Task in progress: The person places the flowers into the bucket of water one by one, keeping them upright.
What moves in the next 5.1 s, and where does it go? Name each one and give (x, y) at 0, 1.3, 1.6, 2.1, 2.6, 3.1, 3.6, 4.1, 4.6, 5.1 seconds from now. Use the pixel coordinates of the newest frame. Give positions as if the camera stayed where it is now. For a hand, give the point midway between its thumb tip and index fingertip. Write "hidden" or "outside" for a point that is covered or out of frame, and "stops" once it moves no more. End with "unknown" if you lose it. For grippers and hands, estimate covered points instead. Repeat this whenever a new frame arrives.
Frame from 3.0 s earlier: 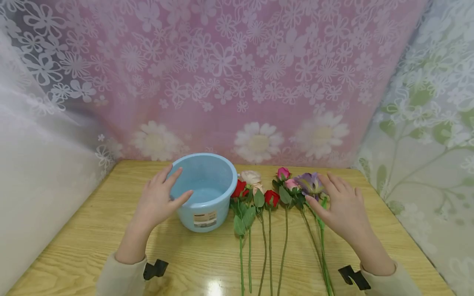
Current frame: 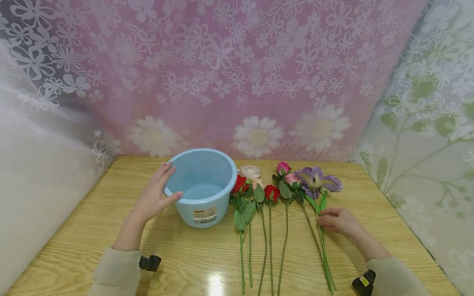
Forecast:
purple iris flower: (316, 182) (317, 180) (321, 175) (329, 162) (339, 145) (340, 140) (327, 135) (321, 134) (321, 132) (315, 130)
right hand: (323, 215) (320, 215) (323, 211) (333, 203) (338, 192) (338, 189) (326, 187) (322, 187) (321, 185) (316, 184)

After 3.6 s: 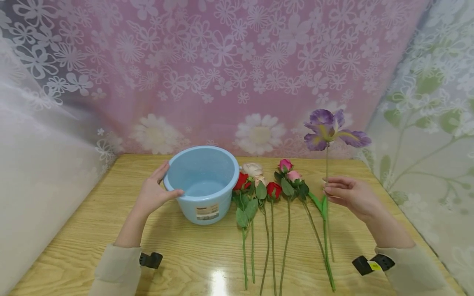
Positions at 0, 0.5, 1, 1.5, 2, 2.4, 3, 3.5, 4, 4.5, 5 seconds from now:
purple iris flower: (330, 132) (323, 132) (323, 129) (318, 127) (315, 124) (313, 124) (311, 126) (308, 128) (304, 120) (294, 103) (282, 80)
left hand: (182, 176) (179, 174) (178, 175) (179, 173) (178, 173) (172, 168) (174, 168) (179, 173) (178, 174) unknown
right hand: (329, 184) (325, 185) (323, 183) (318, 181) (313, 180) (312, 180) (312, 181) (310, 182) (303, 176) (291, 164) (273, 147)

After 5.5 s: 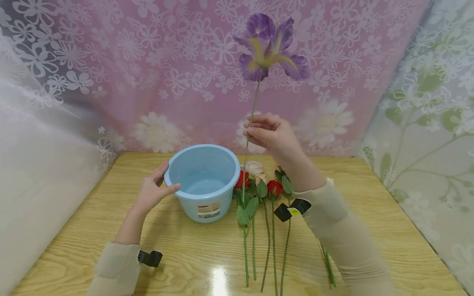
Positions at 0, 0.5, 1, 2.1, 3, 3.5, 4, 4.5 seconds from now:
purple iris flower: (265, 53) (251, 35) (246, 56) (217, 102) (207, 112) (200, 124) stops
right hand: (252, 125) (232, 110) (226, 120) (215, 158) (214, 165) (217, 163) (237, 162) (253, 162)

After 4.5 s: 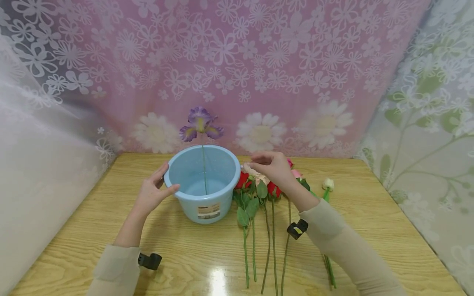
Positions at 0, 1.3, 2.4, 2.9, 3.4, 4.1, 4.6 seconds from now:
white tulip with green leaves: (326, 200) (326, 200) (326, 200) (326, 200) (326, 200) (320, 212) (321, 211)
right hand: (254, 162) (291, 176) (324, 198) (338, 211) (347, 221) (330, 224) (332, 224)

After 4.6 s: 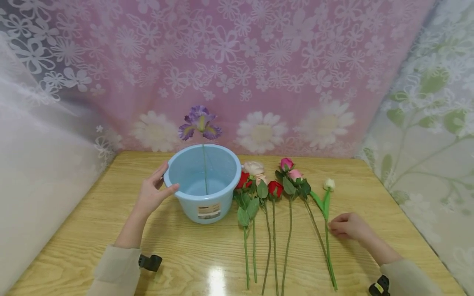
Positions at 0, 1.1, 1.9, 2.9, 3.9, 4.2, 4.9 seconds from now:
white tulip with green leaves: (326, 215) (326, 215) (336, 211) (332, 200) (314, 183) (304, 180) (286, 170)
right hand: (333, 225) (333, 228) (339, 224) (337, 211) (317, 199) (306, 197) (287, 187)

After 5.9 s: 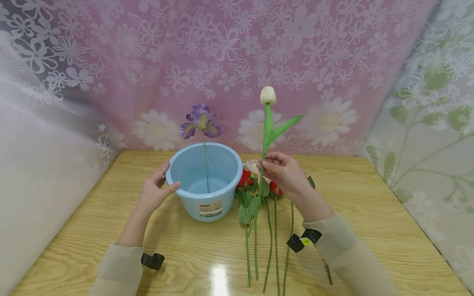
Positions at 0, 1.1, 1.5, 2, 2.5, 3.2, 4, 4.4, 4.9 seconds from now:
white tulip with green leaves: (267, 142) (261, 109) (261, 106) (257, 110) (242, 126) (225, 140) (217, 150) stops
right hand: (268, 159) (255, 129) (255, 123) (250, 126) (238, 143) (228, 156) (227, 158) (231, 158) (246, 157)

